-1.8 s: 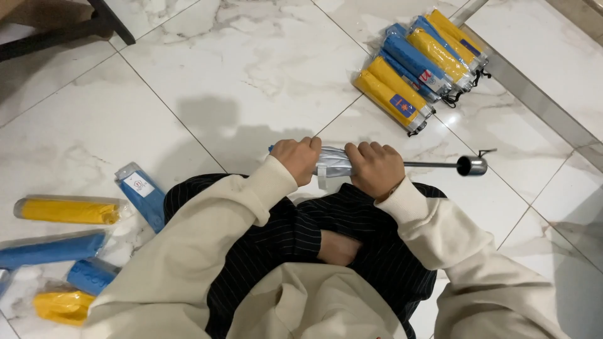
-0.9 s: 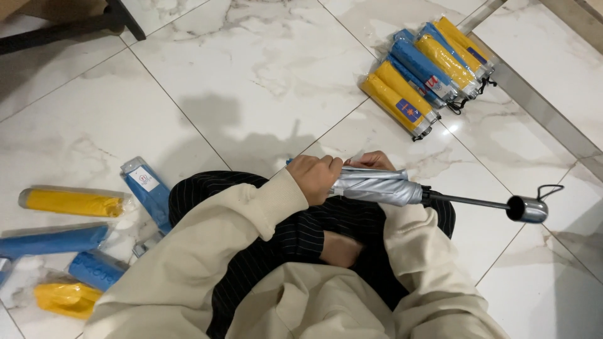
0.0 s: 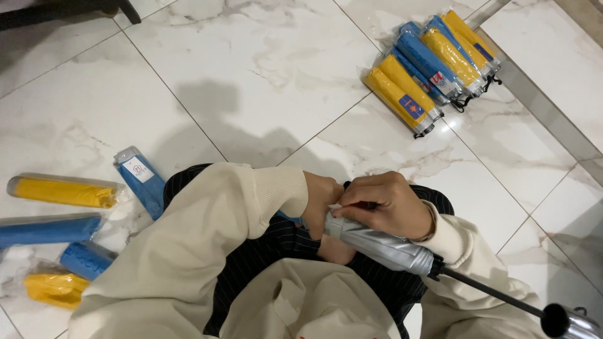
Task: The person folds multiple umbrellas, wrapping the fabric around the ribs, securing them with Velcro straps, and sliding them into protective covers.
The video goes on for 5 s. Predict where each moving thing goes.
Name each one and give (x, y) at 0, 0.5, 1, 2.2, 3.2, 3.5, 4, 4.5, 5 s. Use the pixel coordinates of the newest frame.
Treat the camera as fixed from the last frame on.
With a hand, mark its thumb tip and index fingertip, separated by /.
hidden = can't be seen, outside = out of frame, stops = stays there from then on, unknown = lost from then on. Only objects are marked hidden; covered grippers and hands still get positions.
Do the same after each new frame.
blue and silver folding umbrella: (369, 240) (366, 247) (314, 167) (315, 176) (310, 158) (313, 163) stops
blue fabric umbrella cover: (143, 183) (143, 183) (143, 183) (143, 183) (143, 183) (135, 182) (135, 177) (166, 166) (408, 113)
clear plastic sleeve with blue lettering: (143, 183) (143, 183) (143, 183) (143, 183) (143, 183) (135, 182) (136, 180) (161, 171) (212, 111)
left hand: (318, 244)/(318, 214) (314, 244)/(313, 221) (272, 181)/(272, 164) (293, 189)/(288, 171) (276, 153)/(272, 137) (156, 179)/(114, 188) (161, 208)/(145, 186) (169, 184)/(169, 164) (215, 140)/(210, 102)
right hand: (334, 209)/(338, 210) (344, 247)/(331, 246) (538, 158)/(503, 143) (592, 155)/(547, 140) (347, 157)/(358, 151) (274, 141)/(278, 127) (127, 161)/(121, 144) (205, 149)/(203, 152) (454, 142)/(453, 142)

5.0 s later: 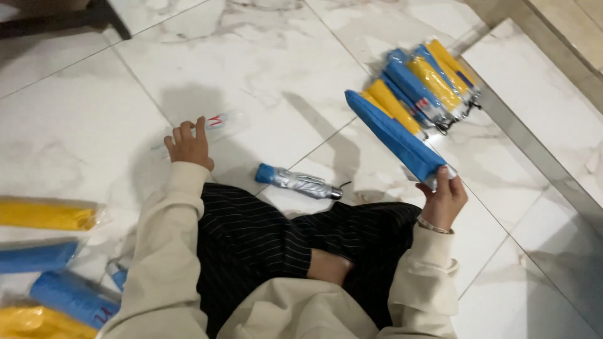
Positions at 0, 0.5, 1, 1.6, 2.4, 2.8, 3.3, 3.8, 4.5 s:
blue and silver folding umbrella: (297, 182) (297, 182) (297, 182) (297, 182) (302, 187) (293, 172) (309, 195) (298, 191) (302, 192)
blue fabric umbrella cover: (399, 139) (278, 148) (263, 150) (256, 161) (252, 160) (245, 162) (255, 161) (254, 152) (275, 155)
clear plastic sleeve with blue lettering: (203, 132) (174, 126) stops
left hand: (205, 161)/(201, 122) (299, 159)/(298, 157) (299, 183)/(291, 169) (278, 172)/(291, 167) (271, 164)/(263, 161) (263, 162)/(261, 164) (271, 162)/(267, 164) (279, 165)/(278, 166) (297, 169)/(289, 167)
right hand: (443, 168)/(442, 167) (307, 208)/(306, 195) (306, 183)/(303, 189) (284, 208)/(282, 202) (296, 190)/(298, 167) (299, 183)/(297, 160) (302, 205)/(299, 163) (289, 199)/(287, 171) (296, 197)/(304, 179)

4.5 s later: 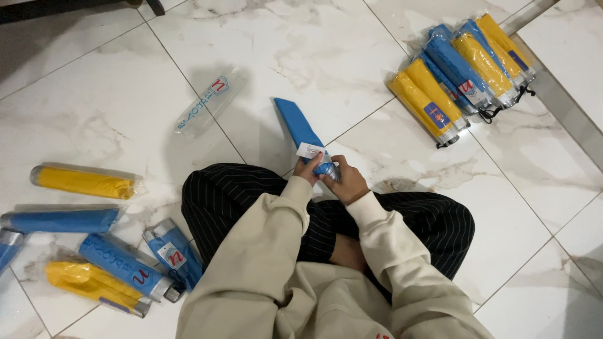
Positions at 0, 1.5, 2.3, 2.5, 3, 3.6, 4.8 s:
blue and silver folding umbrella: (328, 173) (325, 190) (321, 180) (328, 163) (333, 154) hidden hidden
blue fabric umbrella cover: (302, 134) (289, 136) (304, 141) (324, 143) (326, 139) stops
clear plastic sleeve with blue lettering: (205, 101) (205, 101) (205, 101) (205, 101) (205, 101) (221, 83) (275, 129)
left hand: (324, 150)/(315, 148) (312, 148)/(313, 154) (336, 153)/(318, 157) (347, 171)/(333, 164) (336, 164)/(322, 153) (236, 99)/(208, 61) (294, 141)/(296, 116)
right hand: (321, 178)/(330, 160) (335, 218)/(337, 188) (325, 205)/(334, 186) (325, 186)/(341, 177) (347, 186)/(353, 173) (337, 177)/(332, 152) (314, 161)/(331, 139)

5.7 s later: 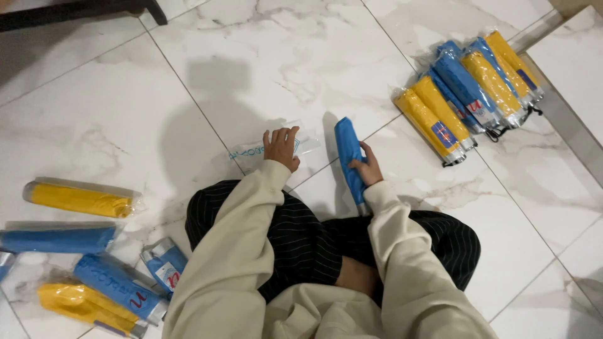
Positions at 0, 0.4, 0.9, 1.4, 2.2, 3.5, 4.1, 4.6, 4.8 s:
blue fabric umbrella cover: (351, 160) (370, 191) (352, 193) (339, 190) (337, 187) (353, 187) (456, 113) stops
clear plastic sleeve with blue lettering: (271, 149) (298, 157) (290, 155) (280, 167) (287, 170) (350, 186) (453, 110) stops
left hand: (294, 157)/(297, 129) (314, 172)/(327, 152) (321, 180)/(336, 170) (320, 187)/(326, 173) (321, 187)/(329, 175) (368, 202)/(380, 183) (415, 163)/(425, 141) (338, 156)/(336, 137) (279, 171)/(266, 153)
right hand: (350, 164)/(359, 142) (378, 207)/(360, 173) (351, 213)/(351, 178) (337, 210)/(335, 184) (369, 201)/(380, 178) (400, 203)/(410, 187) (462, 158)/(486, 166) (347, 154)/(355, 139) (280, 171)/(284, 152)

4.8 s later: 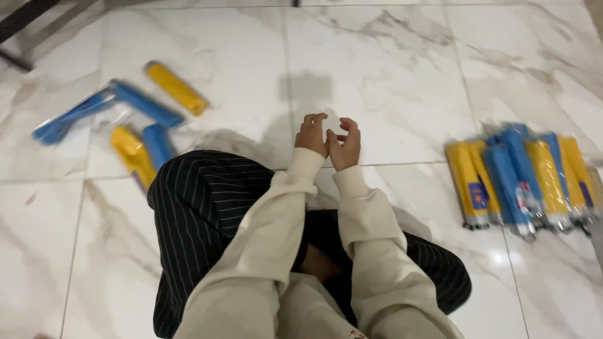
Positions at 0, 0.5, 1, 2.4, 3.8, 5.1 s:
yellow and silver folding umbrella: hidden outside outside (150, 238) (142, 235) (135, 241)
yellow fabric umbrella cover: (134, 156) (134, 156) (134, 156) (134, 156) (137, 156) (101, 274)
plain clear plastic sleeve: (132, 153) (132, 153) (132, 153) (132, 153) (128, 154) (81, 281)
left hand: (328, 137)/(327, 118) (170, 169)/(148, 157) (67, 277)/(37, 291) (170, 233)/(158, 237) (186, 236)/(158, 238) (115, 253)/(125, 253)
right hand: (330, 132)/(342, 120) (159, 151)/(158, 145) (13, 290)/(10, 284) (195, 259)/(172, 243) (160, 186)/(167, 192) (164, 271)/(155, 260)

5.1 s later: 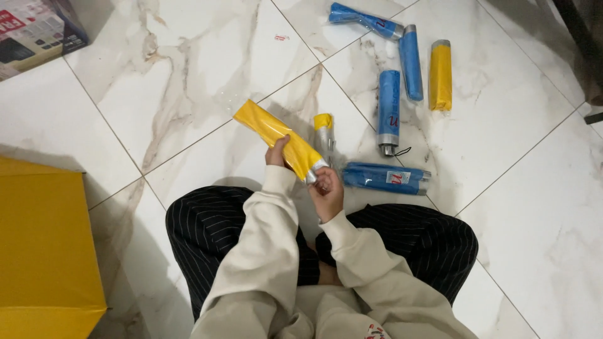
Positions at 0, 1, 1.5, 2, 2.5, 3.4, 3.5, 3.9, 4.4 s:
yellow and silver folding umbrella: (324, 143) (324, 143) (324, 143) (324, 143) (324, 143) (326, 204) (316, 205) stops
yellow fabric umbrella cover: (281, 140) (289, 133) (307, 143) (307, 121) (273, 145) (275, 149) (277, 150) (275, 148) (272, 148)
plain clear plastic sleeve: (269, 131) (227, 149) stops
left hand: (291, 134)/(284, 137) (290, 154)/(277, 142) (283, 159)/(276, 139) (307, 161)/(314, 167) (300, 158)/(286, 154) (295, 152)/(294, 156) stops
right hand: (311, 185)/(317, 173) (325, 181)/(325, 182) (327, 183)/(329, 181) (330, 166)/(324, 168) (314, 185)/(315, 184) (326, 210)/(313, 175) (307, 215)/(305, 170) (304, 201)/(306, 174) (308, 208)/(309, 179)

